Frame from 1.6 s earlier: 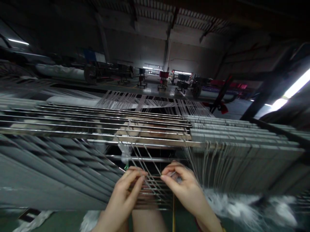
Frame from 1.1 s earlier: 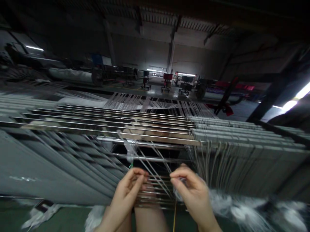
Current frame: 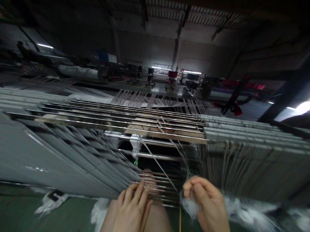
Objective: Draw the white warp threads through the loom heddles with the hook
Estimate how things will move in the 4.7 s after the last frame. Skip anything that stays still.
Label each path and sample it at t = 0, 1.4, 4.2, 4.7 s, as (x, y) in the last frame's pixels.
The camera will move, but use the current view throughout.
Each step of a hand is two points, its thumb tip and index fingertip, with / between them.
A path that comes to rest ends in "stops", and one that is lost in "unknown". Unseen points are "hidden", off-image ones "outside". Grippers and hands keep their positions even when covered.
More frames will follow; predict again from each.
yellow threading hook: (180, 219) hidden hidden (178, 200)
bunch of white warp threads: (190, 205) (185, 173) (215, 199) (215, 199)
left hand: (145, 199)/(150, 184) (142, 169)/(149, 173) unknown
right hand: (195, 184)/(190, 184) (166, 166)/(159, 161) (166, 180)/(159, 176) (180, 168)/(176, 167)

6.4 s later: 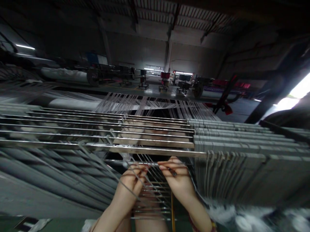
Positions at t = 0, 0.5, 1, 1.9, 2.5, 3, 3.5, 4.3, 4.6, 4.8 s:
bunch of white warp threads: (180, 164) (175, 160) (172, 164) (181, 171) (172, 168) (178, 201) (184, 186) (180, 173) (173, 165) (170, 163)
left hand: (145, 169)/(148, 167) (147, 176)/(153, 173) (149, 185)/(153, 186) (141, 169)/(143, 162) (143, 177)/(145, 178) (158, 213)/(151, 183) (151, 191)/(149, 173) (137, 173)/(140, 162) (134, 165)/(136, 159) (139, 169)/(141, 168)
right hand: (162, 165)/(158, 165) (157, 164)/(153, 163) (153, 169)/(151, 170) (161, 174)/(157, 172) (154, 176)/(148, 175) (178, 175)/(174, 173) (162, 167)/(155, 163) (158, 163)/(152, 160) (155, 163)/(148, 162) (151, 161)/(145, 161)

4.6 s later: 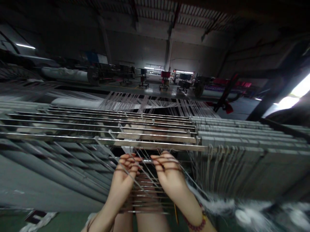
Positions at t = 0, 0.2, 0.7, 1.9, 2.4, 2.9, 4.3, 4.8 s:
bunch of white warp threads: (175, 161) (173, 160) (173, 160) (190, 174) (180, 174) (192, 180) hidden (206, 207)
left hand: (137, 162)/(139, 156) (142, 166)/(144, 164) (148, 175)/(150, 174) (137, 169)/(140, 160) (149, 190)/(155, 189) (141, 161)/(143, 155) unknown
right hand: (158, 160)/(151, 159) (154, 158)/(148, 158) (156, 163)/(151, 164) (170, 173)/(164, 172) (155, 181)/(149, 185) (166, 184)/(160, 183) unknown

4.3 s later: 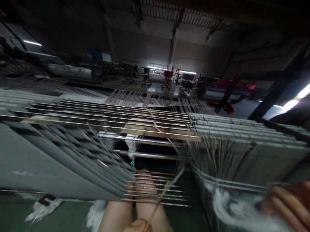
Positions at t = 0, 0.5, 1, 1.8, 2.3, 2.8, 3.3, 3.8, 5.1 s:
bunch of white warp threads: hidden (201, 196) (201, 196) (189, 168) (189, 169) (188, 167) (183, 167) (196, 178) (189, 177)

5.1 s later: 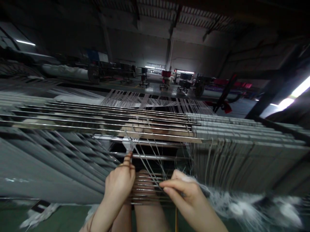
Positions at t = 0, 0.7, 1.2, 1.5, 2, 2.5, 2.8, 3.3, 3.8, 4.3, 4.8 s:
bunch of white warp threads: (188, 179) (185, 178) (185, 178) (186, 179) (184, 178) (184, 178) (185, 178) (185, 179) (184, 179) (187, 179) (178, 176)
left hand: (132, 164)/(133, 156) (136, 167)/(141, 160) (136, 166)/(139, 158) (140, 163)/(142, 155) (134, 166)/(138, 159) (136, 168)/(140, 158) (138, 166)/(141, 157) (140, 166)/(142, 155) (134, 165)/(137, 157) (142, 165)/(146, 157) (148, 166)/(150, 165)
right hand: (166, 188)/(158, 188) (165, 188)/(156, 187) (165, 188)/(156, 187) (165, 188)/(156, 188) (164, 188)/(155, 189) (165, 188)/(156, 187) (166, 189)/(157, 189) (166, 188)/(156, 187) (165, 189)/(157, 188) (167, 188)/(158, 189) (157, 188)/(149, 192)

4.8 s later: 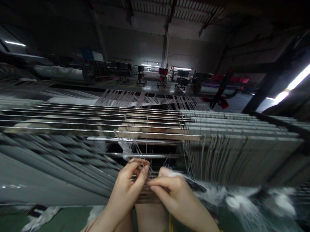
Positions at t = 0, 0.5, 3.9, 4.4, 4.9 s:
yellow threading hook: (170, 222) (170, 222) hidden hidden (170, 206)
bunch of white warp threads: (174, 174) (168, 173) hidden (203, 194) (203, 194)
right hand: (154, 187)/(146, 191) (144, 187)/(135, 191) unknown

